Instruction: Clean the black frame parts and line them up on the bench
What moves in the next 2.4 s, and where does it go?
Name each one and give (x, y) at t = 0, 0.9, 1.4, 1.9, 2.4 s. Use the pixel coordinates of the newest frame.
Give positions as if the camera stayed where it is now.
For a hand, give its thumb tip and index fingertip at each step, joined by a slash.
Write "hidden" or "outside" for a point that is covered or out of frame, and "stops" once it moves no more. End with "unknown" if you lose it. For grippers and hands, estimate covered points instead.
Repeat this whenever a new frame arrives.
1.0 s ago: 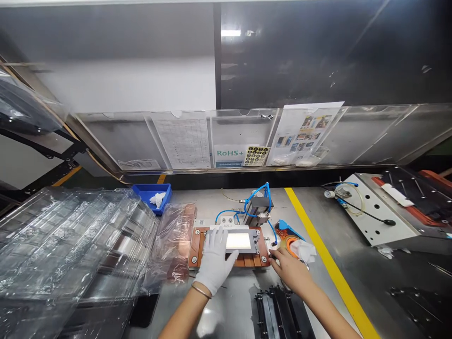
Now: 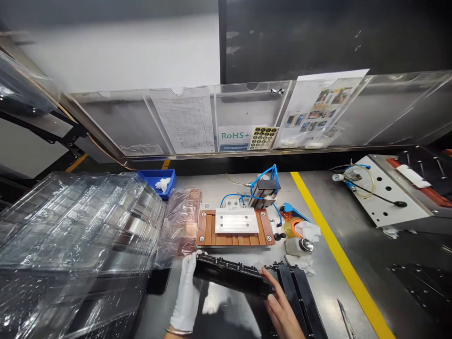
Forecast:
black frame with a pale window: (232, 274) (231, 281) (242, 288) (229, 292) (230, 295)
left hand: (192, 253)/(199, 250) (243, 318)/(250, 313) (202, 275)/(215, 269) (220, 298)/(225, 295) (230, 305)/(237, 299)
right hand: (271, 291)/(262, 270) (251, 302)/(248, 277) (264, 304)/(257, 283) (255, 306)/(245, 291) (251, 310)/(245, 286)

